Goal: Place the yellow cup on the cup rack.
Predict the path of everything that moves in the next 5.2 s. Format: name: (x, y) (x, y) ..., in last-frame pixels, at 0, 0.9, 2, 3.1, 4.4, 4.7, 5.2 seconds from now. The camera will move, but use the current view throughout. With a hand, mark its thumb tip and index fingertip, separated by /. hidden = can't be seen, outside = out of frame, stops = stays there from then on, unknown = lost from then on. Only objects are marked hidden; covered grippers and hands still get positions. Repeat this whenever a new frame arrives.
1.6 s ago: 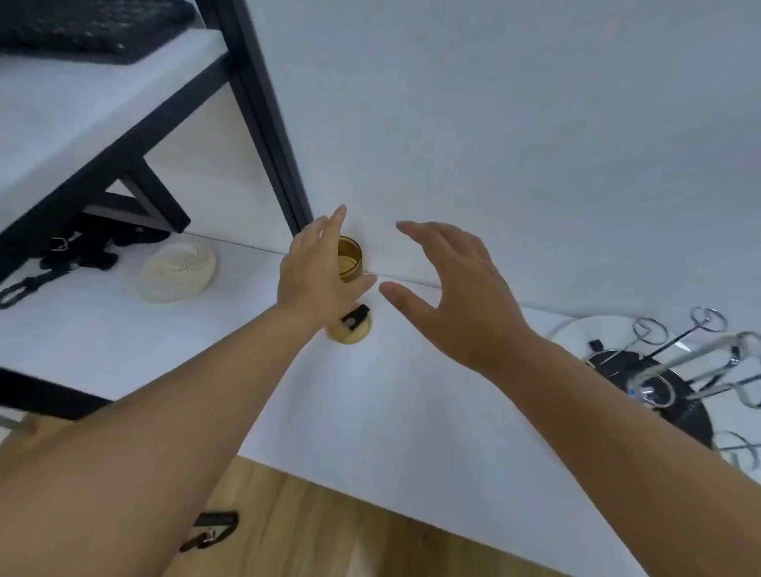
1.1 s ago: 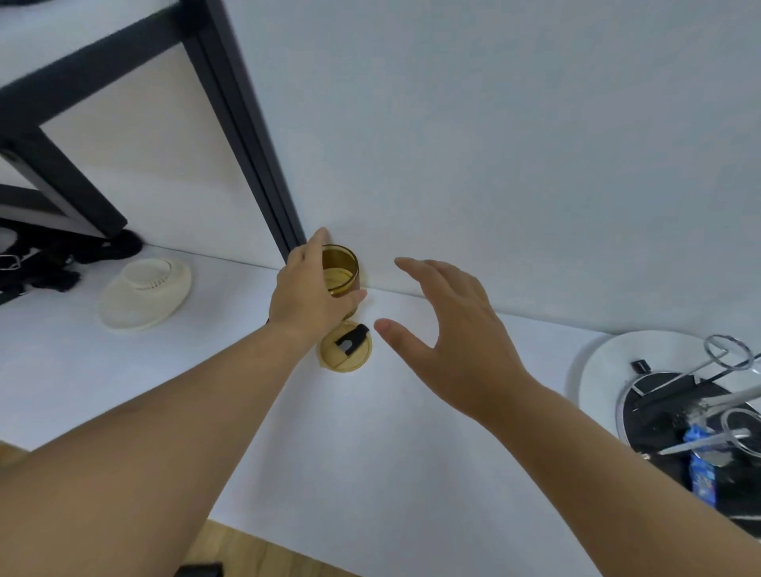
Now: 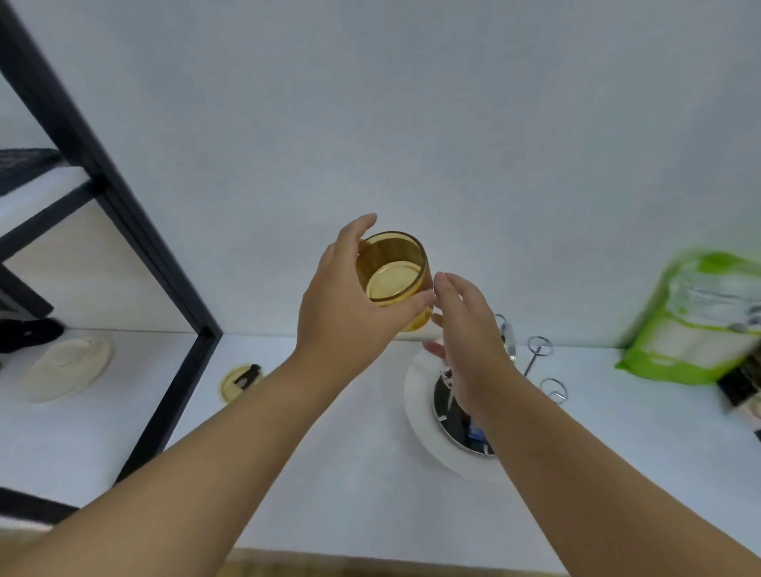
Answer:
amber glass cup with brown band: (395, 278) (637, 379) (545, 436) (520, 436) (480, 412) (482, 415) (509, 424)
chrome cup rack with round black base: (476, 399) (476, 399) (476, 399) (477, 400) (491, 403) stops
left hand: (435, 291)/(375, 215) (481, 359)/(473, 334) (468, 382)/(463, 385) (463, 378)/(461, 374) (467, 391)/(459, 363) (467, 392)/(461, 364) (487, 372)/(478, 341)
right hand: (444, 275)/(440, 273) (675, 364)/(610, 361) (512, 435)/(525, 367) (489, 443)/(496, 360) (540, 427)/(538, 368) (532, 430)/(536, 368) (555, 422)/(565, 349)

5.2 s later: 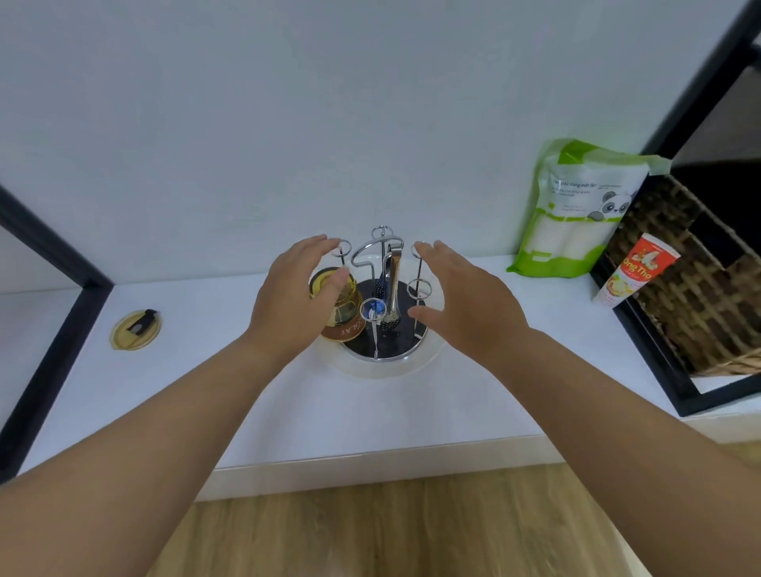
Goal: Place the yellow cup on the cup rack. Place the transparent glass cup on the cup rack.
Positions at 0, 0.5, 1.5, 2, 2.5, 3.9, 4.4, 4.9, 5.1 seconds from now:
right hand: (411, 307)/(420, 239) outside unknown

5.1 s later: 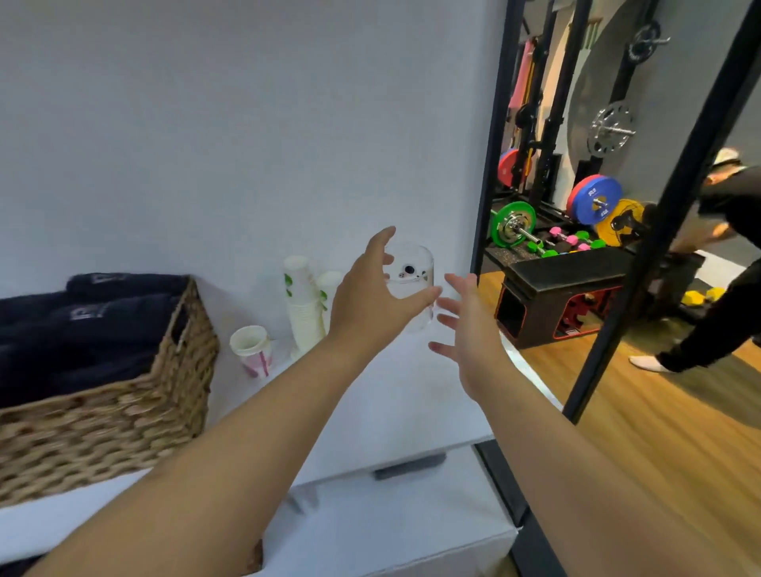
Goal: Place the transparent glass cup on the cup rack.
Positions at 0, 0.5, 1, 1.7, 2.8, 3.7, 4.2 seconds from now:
clear glass cup with panda face: (408, 280) (12, 335) hidden hidden outside outside outside
left hand: (441, 287)/(393, 227) (42, 334)/outside unknown
right hand: (466, 275)/(446, 274) (113, 304)/(14, 334) unknown

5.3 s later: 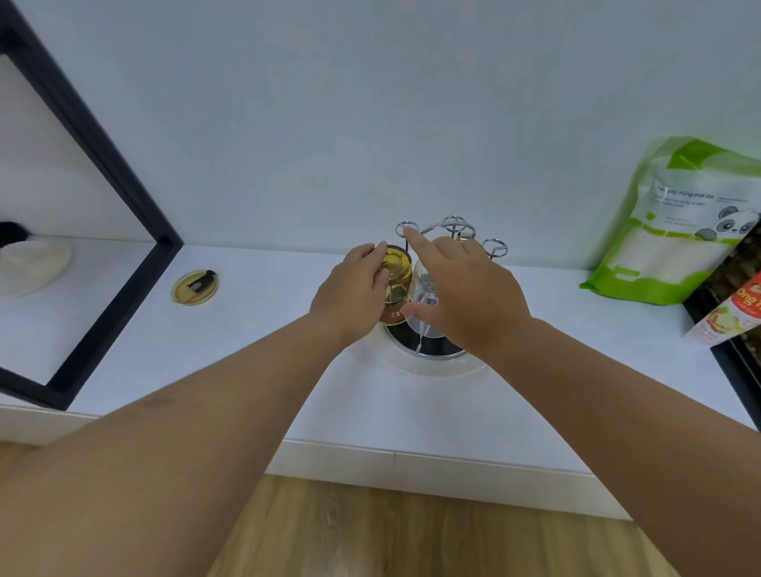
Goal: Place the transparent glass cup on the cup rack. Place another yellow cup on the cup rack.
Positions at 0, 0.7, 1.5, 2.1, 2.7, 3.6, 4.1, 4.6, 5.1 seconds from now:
clear glass cup with panda face: (424, 297) (423, 313) (427, 312) (417, 298) (410, 293) (401, 293) (407, 296) stops
left hand: (383, 266)/(383, 241) (387, 268)/(379, 242) (385, 266)/(374, 238) (422, 272)/(400, 238) (414, 290)/(396, 253) (404, 289)/(385, 249) (409, 277)/(383, 232) outside unknown
right hand: (403, 309)/(412, 228) (404, 323)/(412, 241) (406, 335)/(419, 245) (458, 309)/(480, 226) (437, 320)/(487, 249) (454, 315)/(491, 250) (462, 307)/(489, 224) outside unknown

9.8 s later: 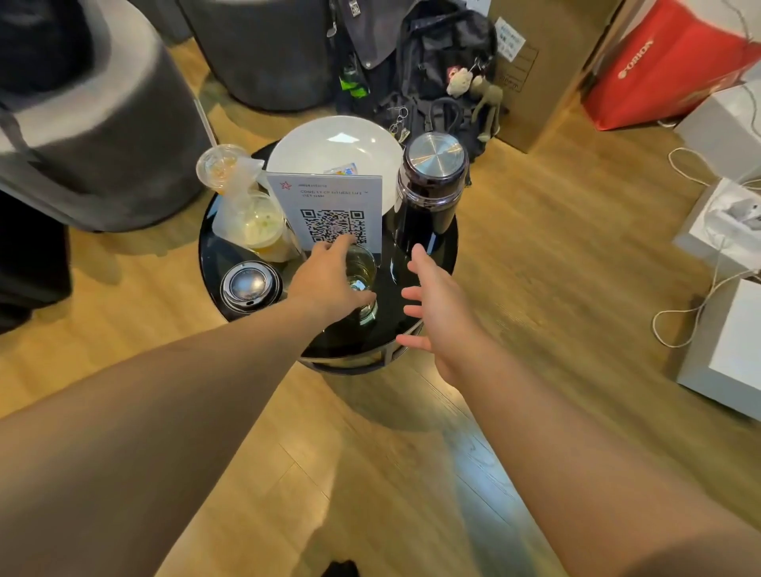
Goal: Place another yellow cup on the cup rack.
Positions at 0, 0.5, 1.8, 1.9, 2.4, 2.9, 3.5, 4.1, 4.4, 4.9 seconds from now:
pale yellow glass tumbler: (358, 280) (388, 222) hidden hidden hidden hidden hidden hidden hidden hidden
left hand: (378, 295)/(355, 237) (417, 247)/(387, 164) unknown
right hand: (416, 250)/(410, 261) (471, 189)/(449, 219) unknown

